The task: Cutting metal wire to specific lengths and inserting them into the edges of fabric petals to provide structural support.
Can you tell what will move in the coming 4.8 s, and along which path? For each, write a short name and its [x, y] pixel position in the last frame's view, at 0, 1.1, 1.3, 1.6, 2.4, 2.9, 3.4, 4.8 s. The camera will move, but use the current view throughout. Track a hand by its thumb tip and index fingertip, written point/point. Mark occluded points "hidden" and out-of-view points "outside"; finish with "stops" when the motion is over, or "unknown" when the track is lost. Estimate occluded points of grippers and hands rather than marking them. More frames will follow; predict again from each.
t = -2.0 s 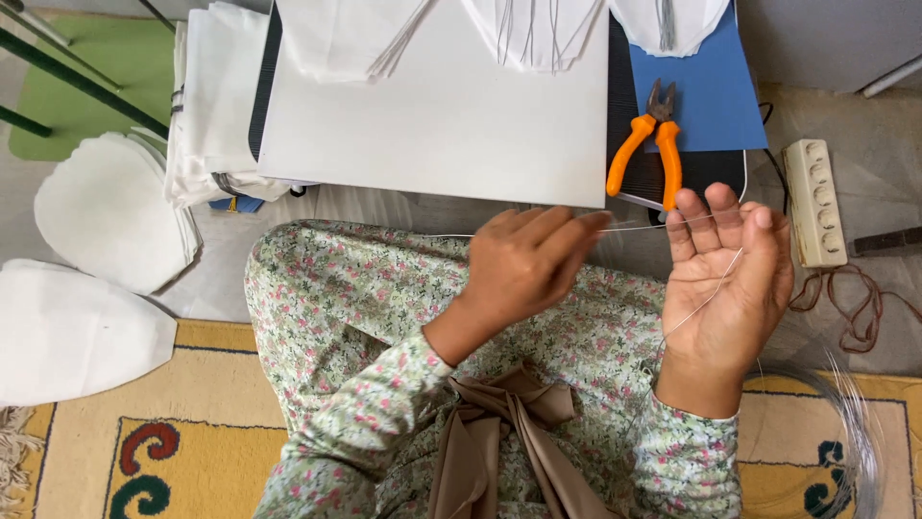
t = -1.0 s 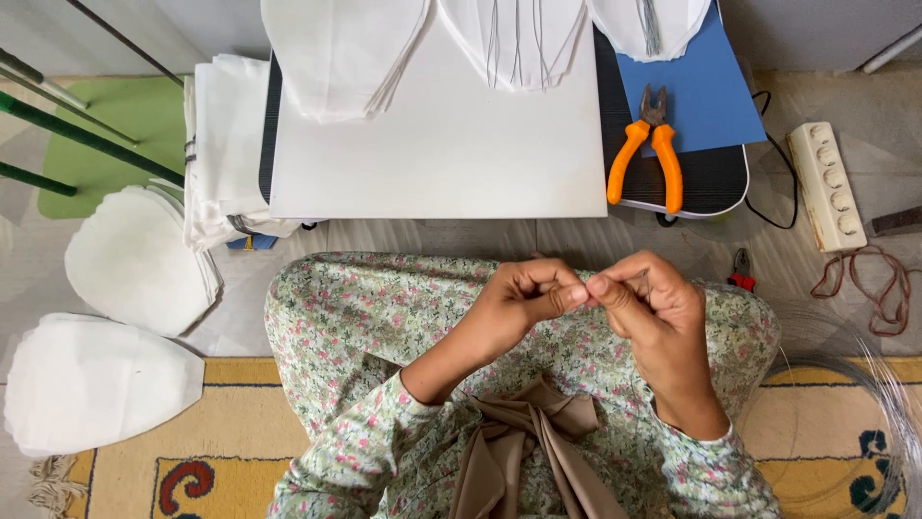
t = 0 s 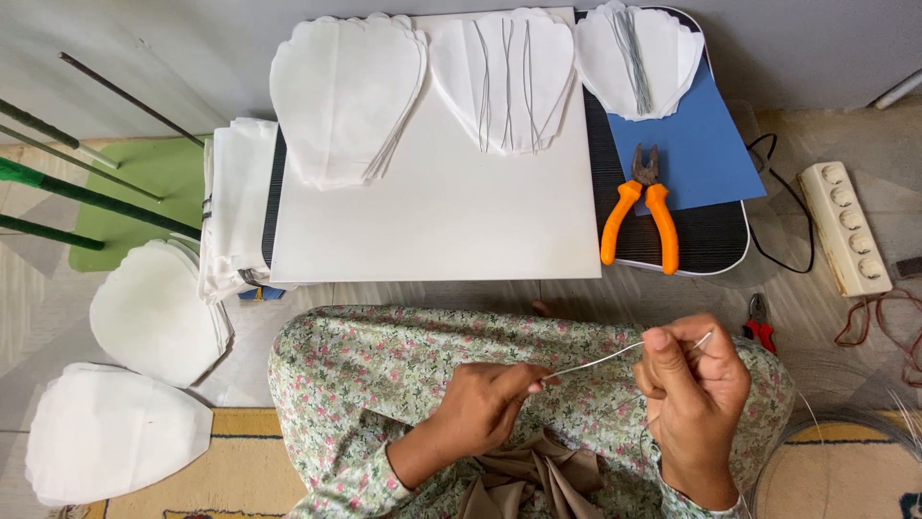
thin metal wire piece: [555, 375] [556, 79] [557, 83] [554, 83] [529, 79] [547, 81] stops
bent thin metal wire: [677, 378] [699, 383] [695, 385] [688, 387] [689, 386] [697, 391] [692, 389] [686, 393]
left hand: [534, 381]/[547, 380] [567, 71]/[559, 75] [567, 78]/[559, 80] [560, 71]/[549, 74] [515, 72]/[511, 67] [541, 78]/[534, 70] [539, 81]/[533, 73] [540, 81]/[536, 66]
right hand: [656, 334]/[665, 348] [682, 337]/[660, 328] [679, 339]/[657, 330] [675, 343]/[652, 332] [676, 345]/[653, 336] [682, 348]/[659, 338] [679, 346]/[655, 337] [674, 349]/[651, 340]

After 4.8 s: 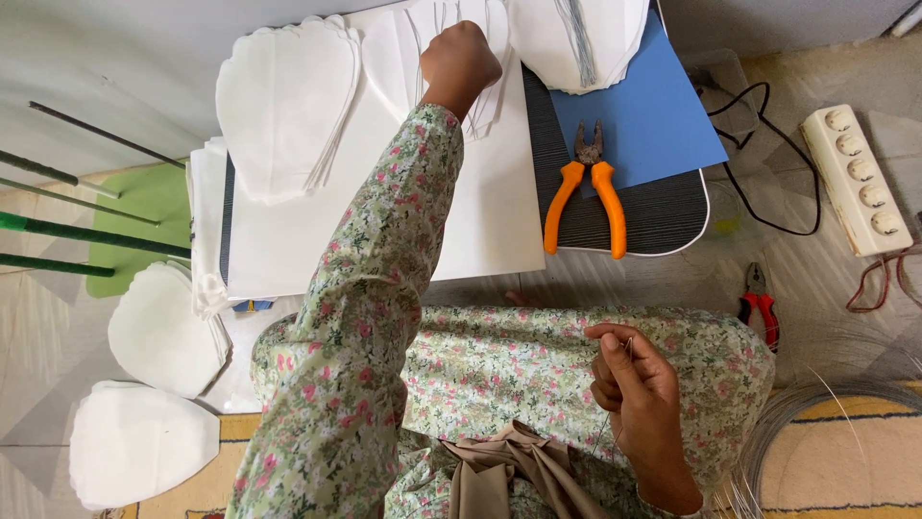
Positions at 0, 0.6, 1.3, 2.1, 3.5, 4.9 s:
thin metal wire piece: [487, 61] [483, 70] [477, 86] stops
bent thin metal wire: [621, 389] [617, 388] [593, 369] [557, 341] [510, 387] [492, 392]
left hand: [476, 65]/[472, 50] [474, 73]/[469, 61] [532, 154]/[538, 157] [567, 367]/[583, 365] [525, 406]/[541, 416] [471, 334]/[485, 336]
right hand: [608, 343]/[587, 334] [603, 344]/[582, 337] [642, 346]/[604, 332] [538, 295]/[532, 234] [505, 343]/[520, 235] [491, 350]/[471, 363]

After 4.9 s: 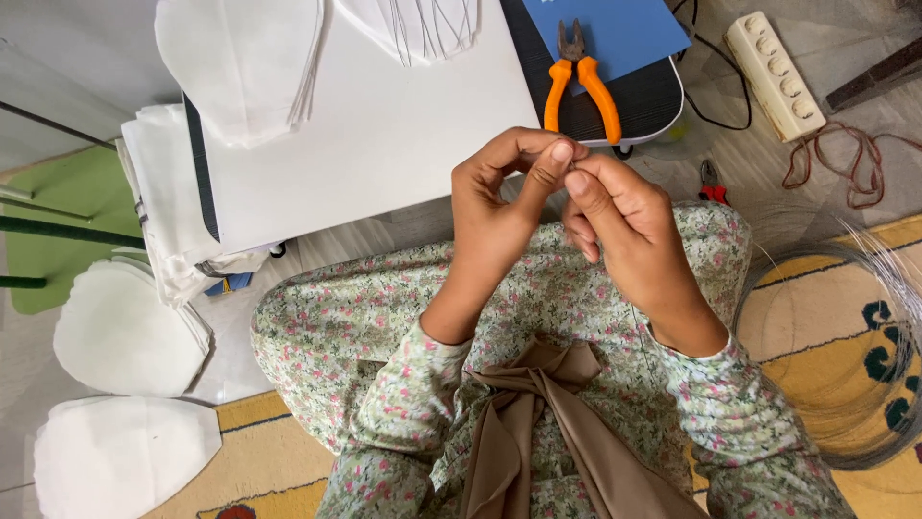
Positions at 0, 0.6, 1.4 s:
bent thin metal wire: [588, 209] [585, 220] [559, 212]
left hand: [570, 146]/[582, 146] [581, 159]/[580, 148] [544, 141]/[545, 144]
right hand: [576, 176]/[552, 201] [575, 191]/[544, 202] [557, 219]/[533, 225]

